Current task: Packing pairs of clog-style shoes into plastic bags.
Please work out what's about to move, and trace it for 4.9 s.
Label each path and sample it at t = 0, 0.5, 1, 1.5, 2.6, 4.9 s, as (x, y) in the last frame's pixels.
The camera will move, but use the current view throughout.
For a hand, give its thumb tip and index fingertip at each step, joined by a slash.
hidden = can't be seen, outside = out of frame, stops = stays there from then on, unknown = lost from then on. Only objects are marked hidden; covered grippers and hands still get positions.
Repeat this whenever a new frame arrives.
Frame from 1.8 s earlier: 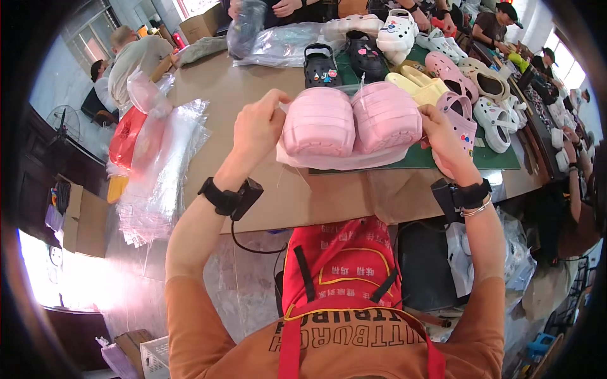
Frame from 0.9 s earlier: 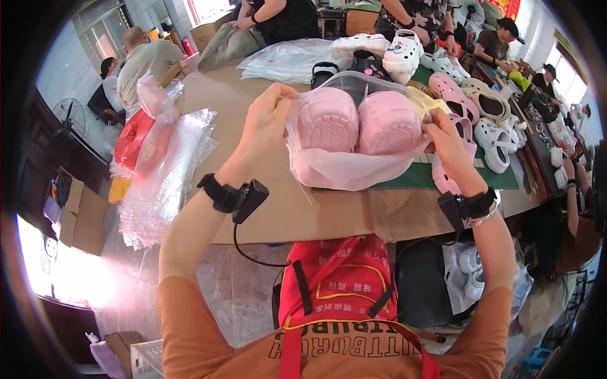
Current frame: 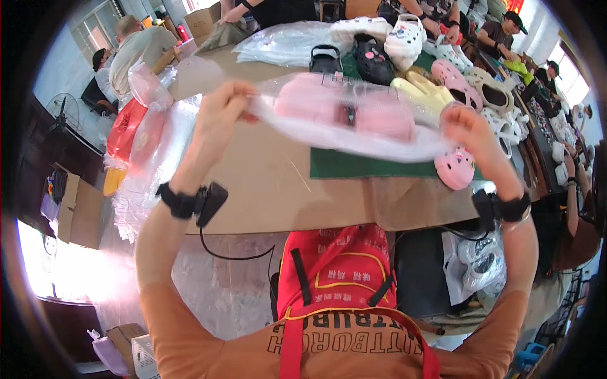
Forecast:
pair of pink clogs with charms: (346, 112) (337, 173) (343, 173) (346, 170) (355, 173) (498, 268)
clear plastic slipper bag: (346, 118) (333, 187) (339, 188) (345, 182) (357, 179) (501, 266)
left hand: (242, 99)/(254, 94) (250, 231)/(258, 210) (287, 232)/(294, 204) (298, 260)/(303, 216) (309, 214)/(324, 205) (369, 228)/(385, 208)
right hand: (449, 128)/(443, 119) (399, 230)/(396, 230) (381, 241)/(372, 236) (383, 224)/(374, 228) (356, 217)/(350, 223) (494, 277)/(492, 270)

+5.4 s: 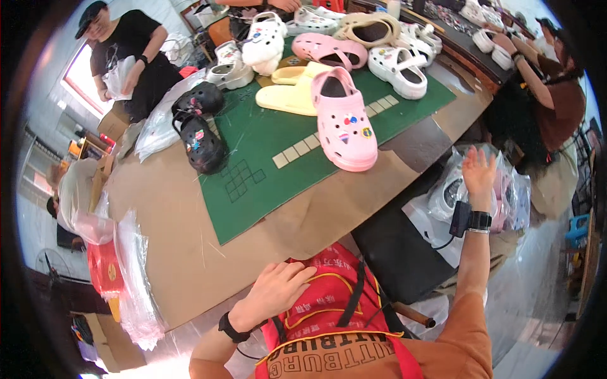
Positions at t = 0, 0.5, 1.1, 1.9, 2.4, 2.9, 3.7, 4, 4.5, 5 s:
pink clog with red and blue charms: (343, 119) (342, 123) (393, 88) (272, 187) (258, 242) (259, 235) (273, 234) (254, 228) (265, 213) (269, 196)
pink clog with teal charm: (329, 50) (329, 50) (323, 62) (209, 198) (226, 191) (235, 186) (236, 197) (210, 201) (219, 215) (227, 215)
left hand: (304, 287)/(311, 269) (289, 297)/(292, 279) (285, 299)/(286, 283) (209, 237)/(180, 214) (200, 225)/(197, 210) (213, 220)/(200, 199) (248, 227)/(242, 217) (219, 226)/(216, 222) (242, 223)/(234, 224) (240, 235)/(232, 215)
right hand: (493, 156)/(479, 147) (333, 116)/(337, 92) (390, 87)/(392, 63) (313, 213)/(304, 182) (273, 255)/(261, 243) (301, 232)/(285, 182) (315, 208)/(312, 174) (303, 219)/(298, 201) (291, 235)/(282, 203) (296, 209)/(286, 184)

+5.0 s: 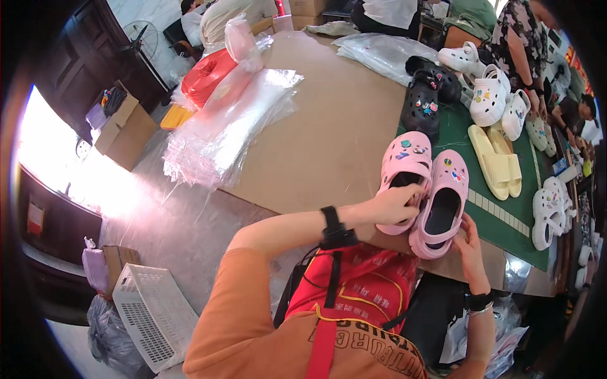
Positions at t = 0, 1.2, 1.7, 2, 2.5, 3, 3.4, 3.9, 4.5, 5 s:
bunch of clear plastic bags: (381, 55) (381, 55) (382, 59) (381, 55) (376, 52) (377, 57) (376, 50) (362, 53) (347, 120) (351, 123)
left hand: (416, 209)/(419, 189) (388, 73)/(389, 64) (384, 75)/(386, 72) (387, 66)/(387, 65) (374, 48)/(374, 46) (383, 78)/(382, 77) (373, 36)/(374, 33) (340, 65)/(345, 58) (378, 159)/(382, 150) (289, 116)/(290, 113)
right hand: (457, 235)/(463, 213) (466, 242)/(478, 230) unknown

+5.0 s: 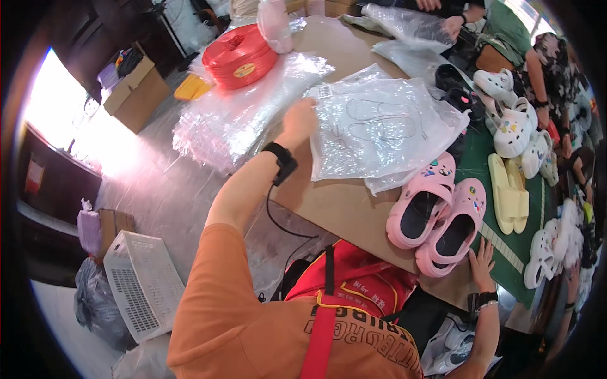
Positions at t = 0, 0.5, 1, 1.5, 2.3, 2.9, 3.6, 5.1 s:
bunch of clear plastic bags: (377, 128) (386, 124) (386, 124) (386, 124) (386, 124) (384, 112) (367, 62) (346, 162)
left hand: (313, 109)/(315, 105) (311, 112)/(307, 115) (455, 214)/(473, 204) (323, 176)/(319, 158) (327, 184)/(337, 160) (374, 156)/(384, 129) (340, 74)/(335, 64) (337, 193)/(342, 186)

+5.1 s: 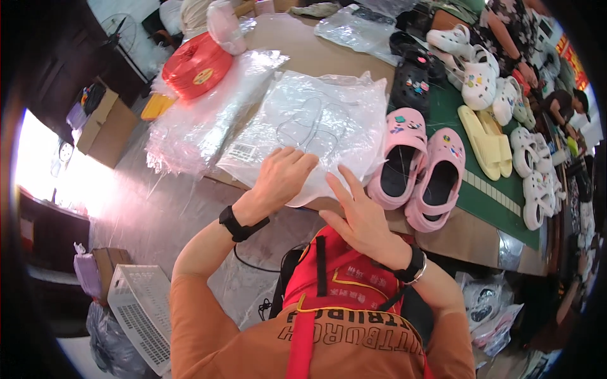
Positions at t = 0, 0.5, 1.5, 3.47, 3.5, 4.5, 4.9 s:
pink clog with red and blue charms: (437, 180) (437, 180) (437, 180) (430, 198) (437, 203) (426, 231) (432, 213)
pink clog with teal charm: (397, 157) (397, 157) (397, 157) (391, 138) (392, 140) (411, 179) (400, 174)
bunch of clear plastic bags: (311, 133) (317, 159) (312, 126) (384, 148) stops
clear plastic bag with barcode label: (308, 131) (385, 112) (477, 169) (489, 177) (489, 177) (479, 164) (477, 175)
left hand: (310, 167)/(314, 159) (322, 122)/(345, 104) (302, 159)/(321, 159) (391, 169)/(396, 164) (395, 171)/(401, 161) (411, 202)/(411, 199) (414, 185)/(413, 177)
right hand: (327, 214)/(328, 180) (459, 110)/(453, 81) (475, 240)/(487, 225) (499, 228)/(513, 211) (498, 226)/(513, 209) (472, 243)/(482, 210) (453, 245)/(459, 216)

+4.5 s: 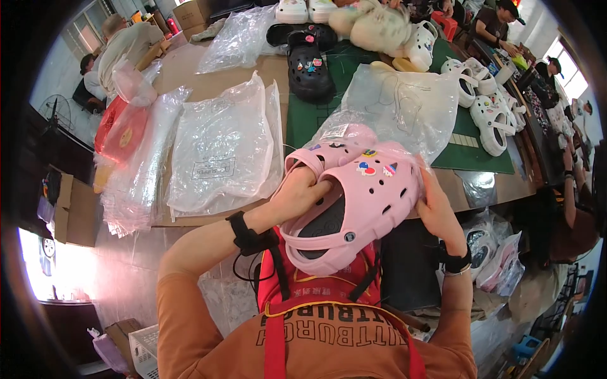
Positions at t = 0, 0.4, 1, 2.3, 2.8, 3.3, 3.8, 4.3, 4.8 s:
pink clog with red and blue charms: (353, 207) (356, 186) (358, 189) (400, 177) (421, 159) (409, 128) (405, 126) (386, 154) (387, 156)
pink clog with teal charm: (322, 159) (312, 159) (321, 156) (337, 149) (335, 139) (331, 117) (347, 108) (336, 137) (337, 139)
clear plastic bag with barcode label: (394, 114) (392, 127) (396, 137) (382, 119) (374, 117) (374, 92) (367, 116) (348, 169) (350, 170)
left hand: (328, 183)/(330, 179) (328, 165)/(328, 156) (305, 195)/(315, 175) (304, 121)/(302, 121) (287, 98)/(287, 95) (270, 5)/(273, 8) (267, 91)/(269, 88) (254, 200)/(259, 194) (318, 195)/(326, 166)
right hand: (419, 199)/(416, 161) (395, 210)/(385, 178) (386, 230)/(406, 204) (436, 176)/(426, 181) (467, 148)/(462, 163) (496, 59)/(492, 79) (466, 139)/(465, 151) (397, 250)/(399, 249) (391, 209)/(378, 211)

